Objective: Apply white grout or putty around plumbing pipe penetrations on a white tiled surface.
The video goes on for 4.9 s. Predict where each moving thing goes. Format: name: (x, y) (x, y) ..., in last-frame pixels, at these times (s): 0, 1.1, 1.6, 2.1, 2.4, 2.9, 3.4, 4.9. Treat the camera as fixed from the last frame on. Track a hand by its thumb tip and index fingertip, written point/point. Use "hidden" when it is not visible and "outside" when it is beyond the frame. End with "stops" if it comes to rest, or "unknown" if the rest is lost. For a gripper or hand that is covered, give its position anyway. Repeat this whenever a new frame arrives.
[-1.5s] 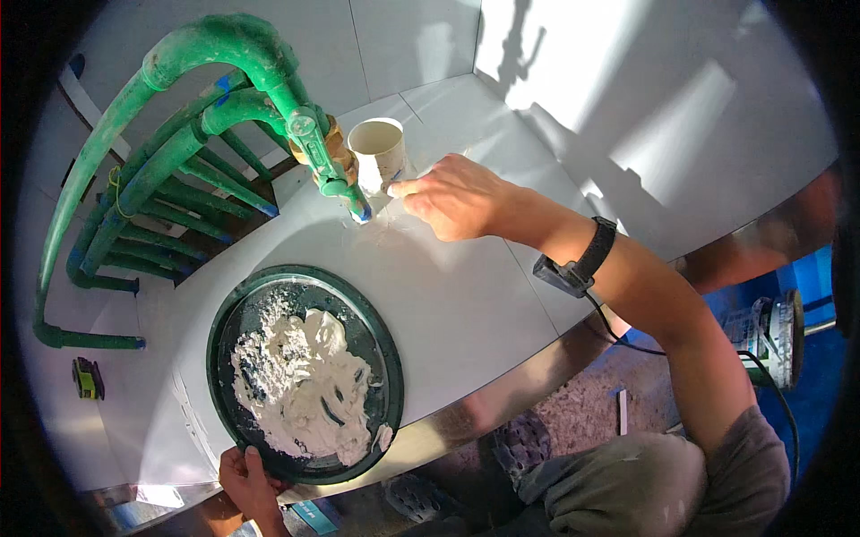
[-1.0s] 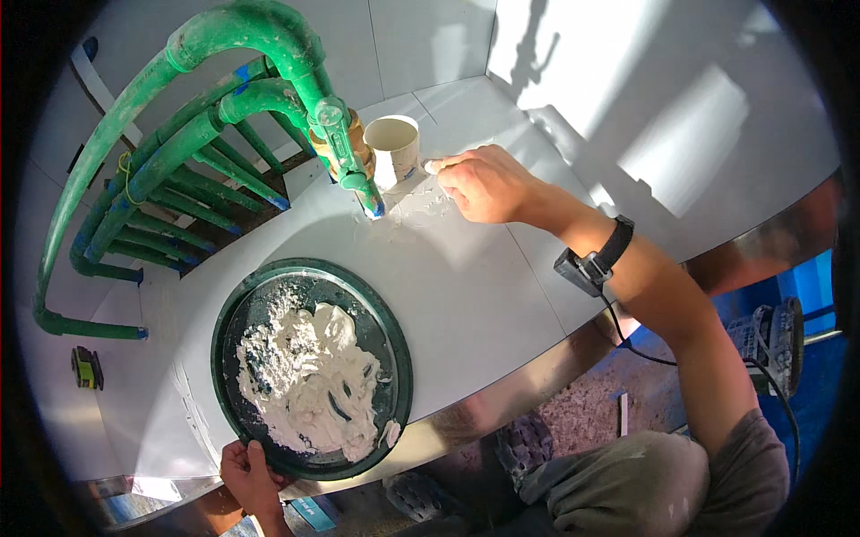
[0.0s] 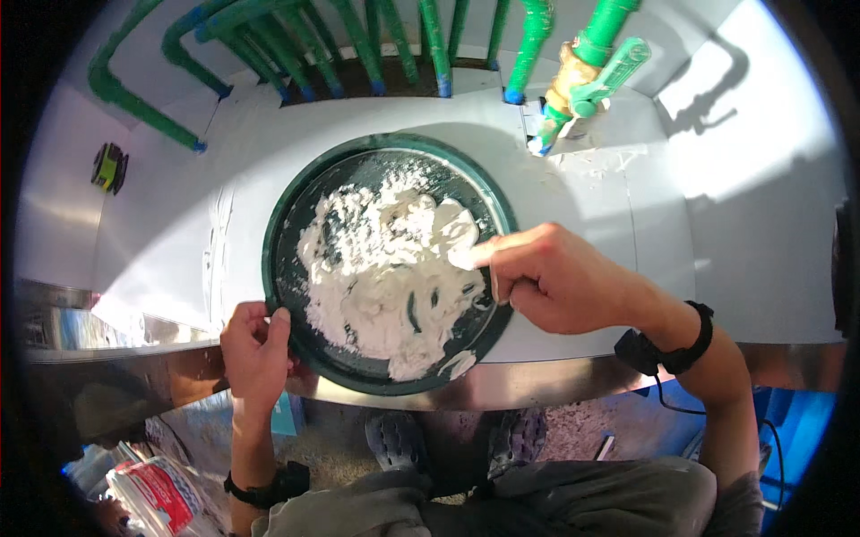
dab of white putty: hidden hidden hidden (406, 281) (454, 222) (498, 159) (518, 125) (514, 116)
left hand: (278, 309)/(273, 314) (287, 311)/(281, 317) (287, 312)/(278, 315) (294, 305)/(282, 307) (275, 379)/(261, 336) (134, 261)/(132, 256) (135, 238)/(130, 233) (138, 240)/(134, 235)
right hand: (516, 288)/(517, 290) (495, 367)/(481, 372) (386, 318)/(378, 307) (432, 306)/(421, 281) (487, 228)/(477, 215) (519, 198)/(512, 182) (506, 178)/(515, 159) (518, 155)/(521, 141)

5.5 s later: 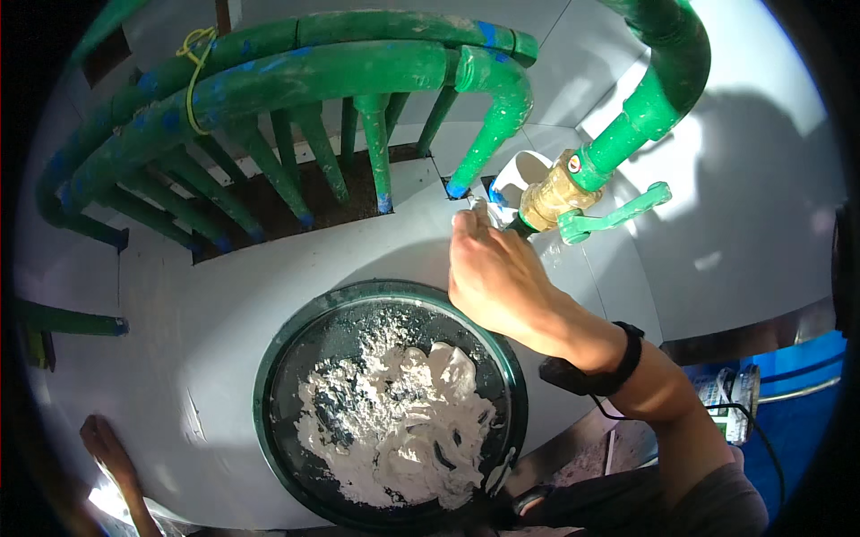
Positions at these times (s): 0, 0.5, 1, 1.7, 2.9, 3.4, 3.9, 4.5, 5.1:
dab of white putty: (476, 204) (456, 222) (479, 223) (470, 226) (501, 239) (498, 234) (500, 238) (500, 252) (500, 252)
right hand: (469, 256)/(474, 230) (451, 274)/(463, 245) (469, 274)/(476, 250) (470, 281)/(474, 258) (568, 233)/(557, 238) (567, 245)/(558, 253) (568, 249)/(555, 263) (545, 310)/(514, 310) (504, 457)/(491, 458)

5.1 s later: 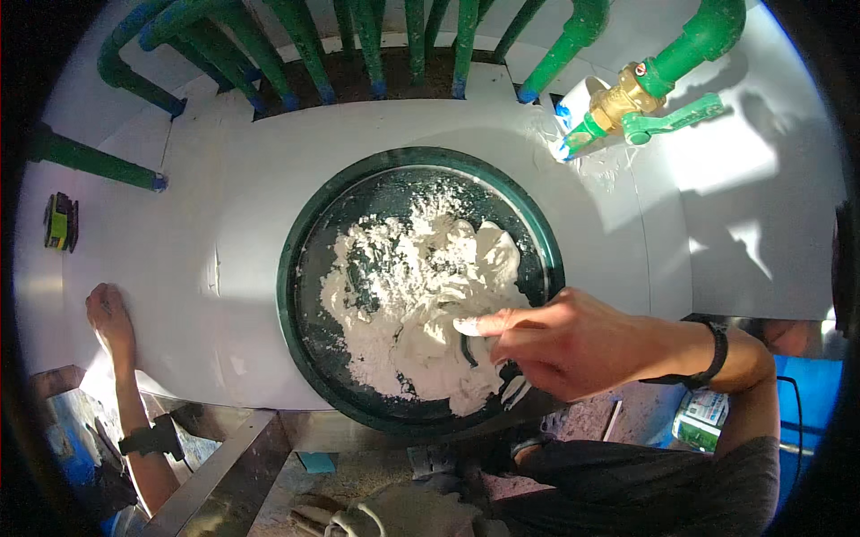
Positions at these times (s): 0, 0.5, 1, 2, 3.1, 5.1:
left hand: (108, 293)/(101, 286) (120, 291)/(112, 286) (114, 292)/(112, 285) (177, 301)/(137, 223) (174, 298)/(138, 219) (337, 137)/(303, 159)
right hand: (532, 357)/(519, 354) (534, 385)/(519, 377) (546, 286)/(524, 282) (486, 136)/(493, 125) (505, 129)/(508, 115) (626, 289)/(606, 290)

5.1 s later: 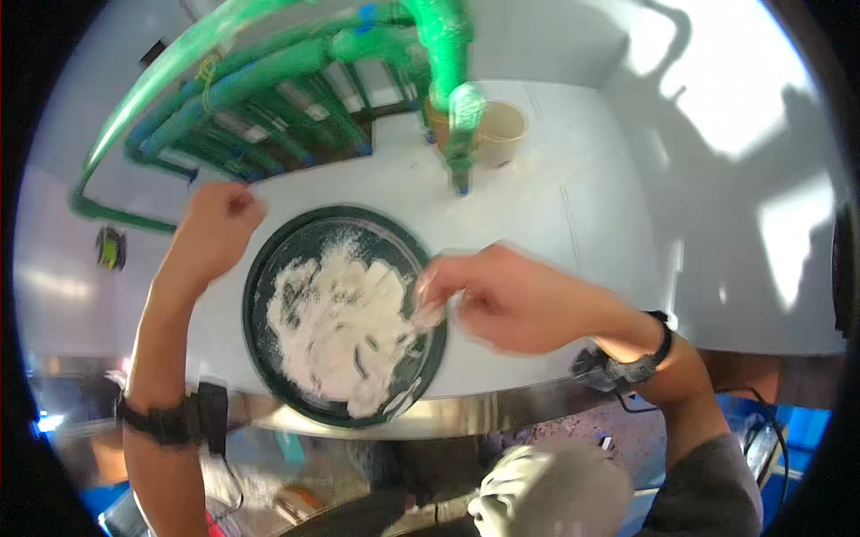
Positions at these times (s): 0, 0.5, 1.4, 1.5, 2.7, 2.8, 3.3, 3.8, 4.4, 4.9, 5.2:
left hand: (259, 206)/(248, 219) (268, 194)/(258, 209) (269, 233)/(245, 226) (267, 235)/(244, 227) stops
right hand: (472, 322)/(432, 320) (442, 366)/(414, 353) (600, 86)/(574, 65) (539, 54)/(519, 38) (459, 121)/(457, 114) (473, 110)/(475, 105) (471, 110)/(480, 109) (483, 109)/(486, 105) (475, 127)/(477, 122) (423, 105)/(427, 103) (492, 120)/(490, 117)

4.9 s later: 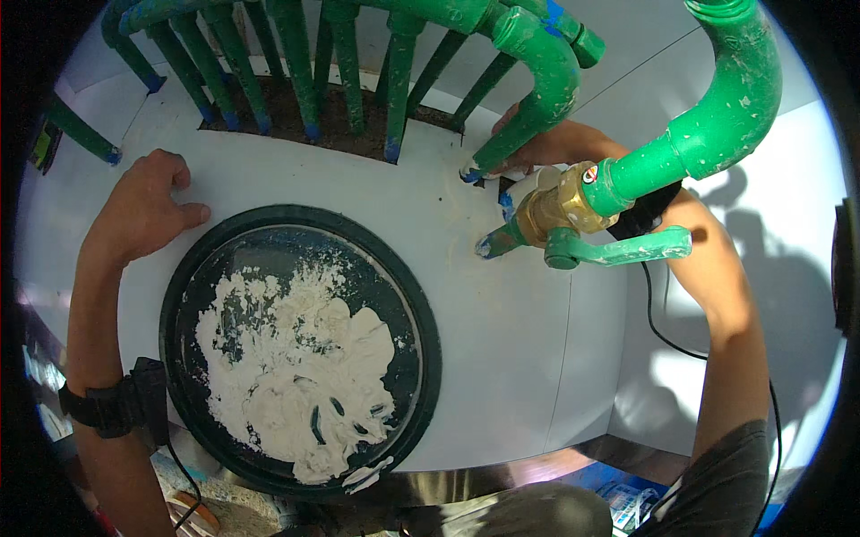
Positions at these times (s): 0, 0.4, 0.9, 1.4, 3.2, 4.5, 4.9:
left hand: (194, 216)/(175, 187) (197, 213)/(178, 185) (197, 213)/(179, 185) (194, 213)/(178, 189) (206, 208)/(190, 189) (403, 185)/(424, 193) (351, 173)/(370, 177)
right hand: (470, 130)/(470, 126) (544, 187)/(536, 179) (556, 192)/(545, 181) (568, 184)/(552, 171) (530, 153)/(529, 139) (363, 430)/(349, 420) (401, 420)/(385, 408)

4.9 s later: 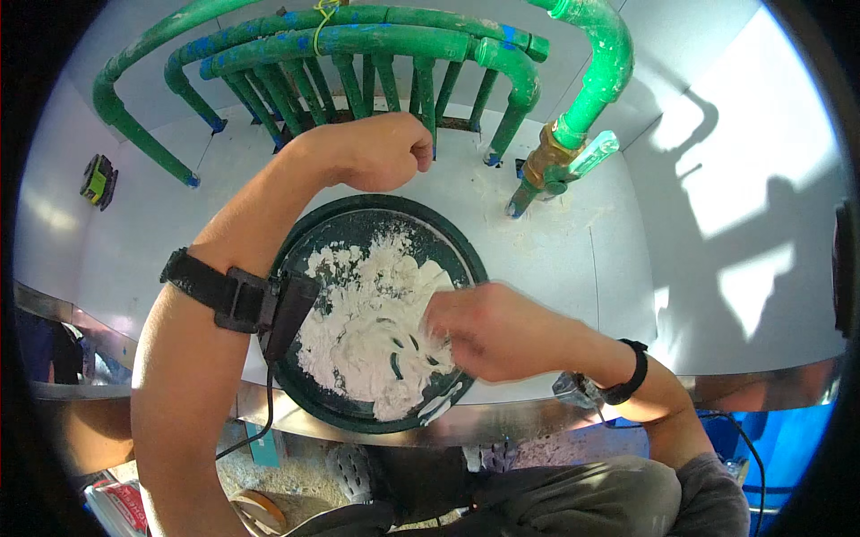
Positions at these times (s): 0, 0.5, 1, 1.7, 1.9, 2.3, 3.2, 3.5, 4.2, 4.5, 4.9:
left hand: (402, 166)/(415, 170) (399, 176)/(413, 178) (439, 176)/(448, 178) (441, 175)/(453, 176) (440, 173)/(443, 177) (436, 169)/(429, 169) (415, 168)/(419, 176) (404, 171)/(409, 180) (408, 176)/(413, 186) (414, 179)/(420, 188) (486, 199)/(492, 196)
right hand: (463, 342)/(449, 332) (463, 196)/(473, 180) (471, 212)/(479, 198) (452, 198)/(472, 178) (458, 213)/(475, 197) (483, 306)/(465, 300) (486, 268)/(469, 250) (471, 205)/(495, 176) (461, 205)/(479, 191) (484, 224)/(491, 209) (550, 274)/(543, 264)

